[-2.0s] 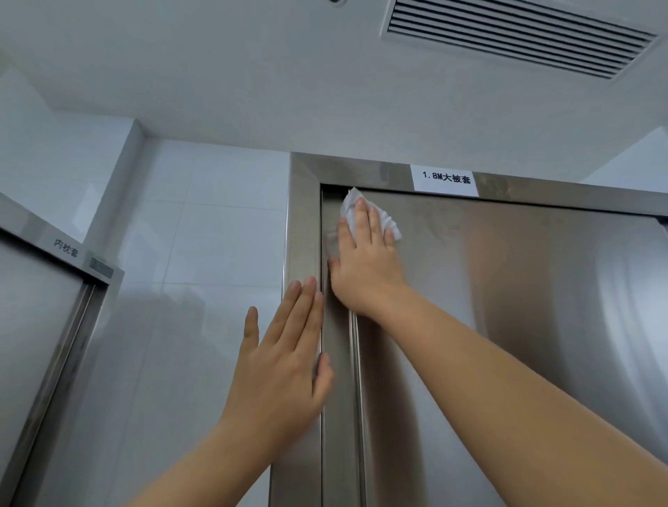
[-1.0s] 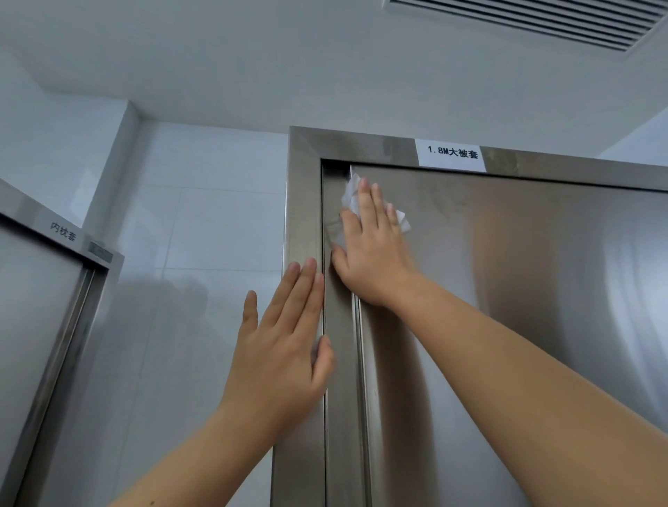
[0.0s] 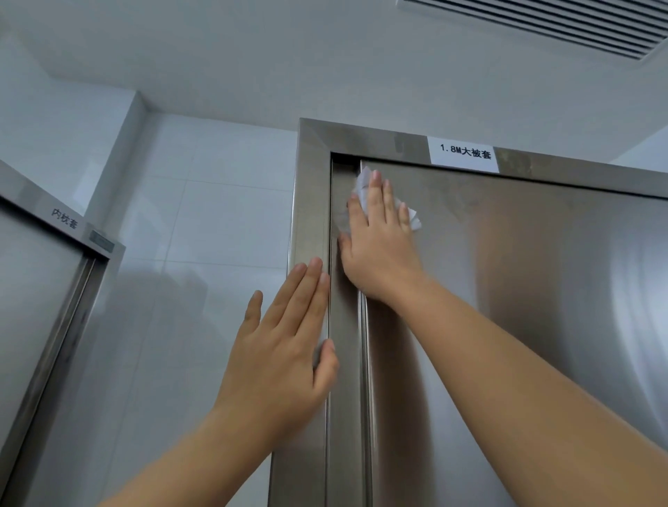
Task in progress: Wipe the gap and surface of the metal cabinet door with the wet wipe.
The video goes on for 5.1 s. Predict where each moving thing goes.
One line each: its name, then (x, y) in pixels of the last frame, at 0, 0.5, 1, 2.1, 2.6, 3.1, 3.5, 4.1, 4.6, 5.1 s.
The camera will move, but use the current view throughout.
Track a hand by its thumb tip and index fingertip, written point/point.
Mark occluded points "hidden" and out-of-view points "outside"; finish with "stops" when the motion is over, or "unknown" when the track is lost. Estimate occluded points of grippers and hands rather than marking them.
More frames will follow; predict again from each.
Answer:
white wet wipe: (378, 205) (382, 283) (384, 349) outside outside outside outside outside outside outside
left hand: (326, 337)/(319, 276) (325, 354)/(315, 291) (323, 411)/(312, 337) outside outside outside outside outside outside outside
right hand: (343, 226)/(355, 185) (343, 309)/(354, 256) (347, 375)/(359, 318) outside outside outside outside outside unknown

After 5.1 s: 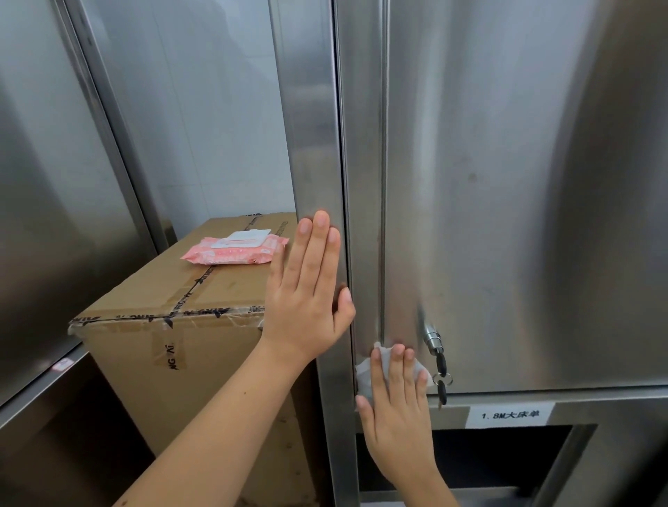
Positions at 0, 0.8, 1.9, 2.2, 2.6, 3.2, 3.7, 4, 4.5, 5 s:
white wet wipe: (390, 372) (390, 339) outside outside outside outside outside outside outside outside
left hand: (342, 278)/(331, 220) (336, 275)/(329, 217) outside outside outside outside outside outside outside outside
right hand: (364, 386)/(384, 341) (352, 350)/(385, 308) outside outside outside unknown

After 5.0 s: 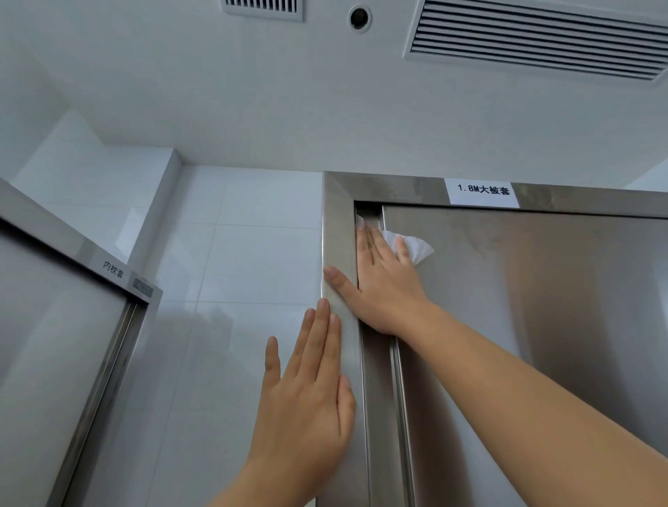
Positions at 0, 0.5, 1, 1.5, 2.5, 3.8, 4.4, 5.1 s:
white wet wipe: (395, 244) (397, 245) (395, 244) (401, 305) (413, 410) (422, 488) (425, 498) outside
left hand: (337, 375)/(329, 321) (337, 394)/(332, 330) (336, 396)/(330, 334) (337, 467)/(331, 387) outside/(318, 504) outside outside outside
right hand: (326, 267)/(360, 220) (328, 264)/(361, 218) (325, 260)/(362, 216) (330, 327)/(364, 272) (323, 465)/(375, 366) outside/(377, 438) outside/(378, 452) outside

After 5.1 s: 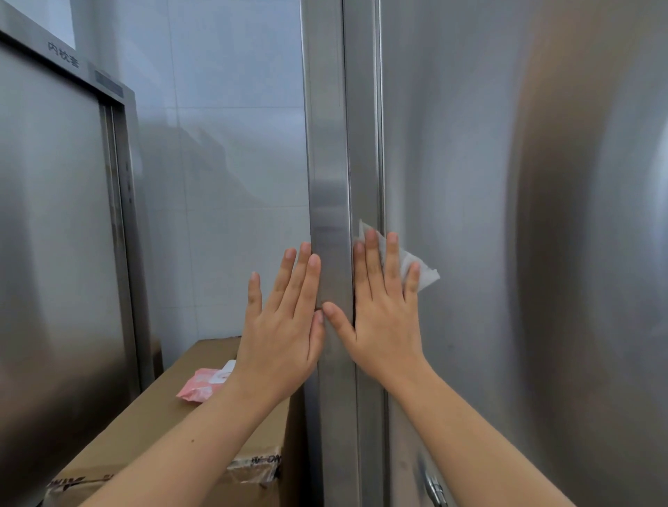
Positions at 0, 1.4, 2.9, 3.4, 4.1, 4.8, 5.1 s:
white wet wipe: (395, 262) (395, 378) outside outside outside (388, 368) (389, 356)
left hand: (317, 305)/(307, 254) (327, 448)/(322, 391) (328, 487)/(320, 431) (327, 486)/(319, 429) (326, 485)/(318, 431) (321, 395)/(316, 343) (321, 388)/(318, 336)
right hand: (325, 292)/(361, 239) (339, 407)/(367, 352) outside outside outside (343, 412)/(361, 356) (335, 393)/(354, 334)

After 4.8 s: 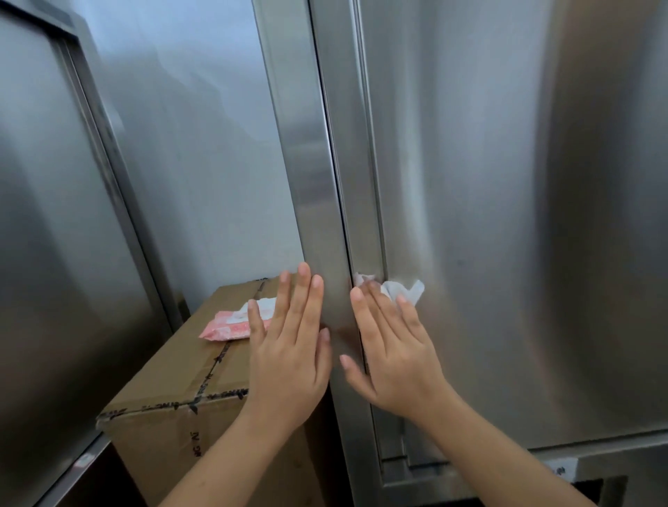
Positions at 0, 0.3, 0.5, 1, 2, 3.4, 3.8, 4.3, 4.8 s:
white wet wipe: (388, 291) (389, 279) (382, 260) (374, 180) outside outside outside outside (363, 30)
left hand: (320, 323)/(309, 272) (319, 317)/(310, 264) (314, 310)/(305, 256) (290, 190)/(281, 130) outside outside (266, 46)/outside (283, 114)/(263, 52) (285, 127)/(265, 63)
right hand: (343, 337)/(358, 281) (335, 321)/(349, 259) (322, 305)/(342, 234) (309, 221)/(336, 151) outside outside outside (289, 35)/outside (348, 84)/(324, 8)

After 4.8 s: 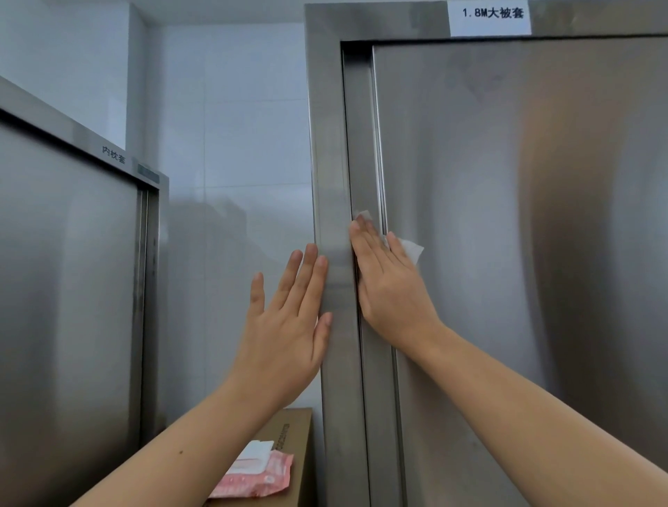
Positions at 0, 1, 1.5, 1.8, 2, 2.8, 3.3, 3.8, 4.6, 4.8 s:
white wet wipe: (388, 243) (417, 334) (411, 407) (418, 477) outside outside outside outside outside outside
left hand: (324, 308)/(315, 258) (358, 427)/(354, 361) (358, 489)/(349, 418) outside/(356, 471) outside/(357, 499) outside outside outside outside outside
right hand: (374, 274)/(362, 228) (392, 369)/(406, 316) (399, 437)/(396, 389) outside/(402, 454) outside/(405, 496) outside outside outside outside outside

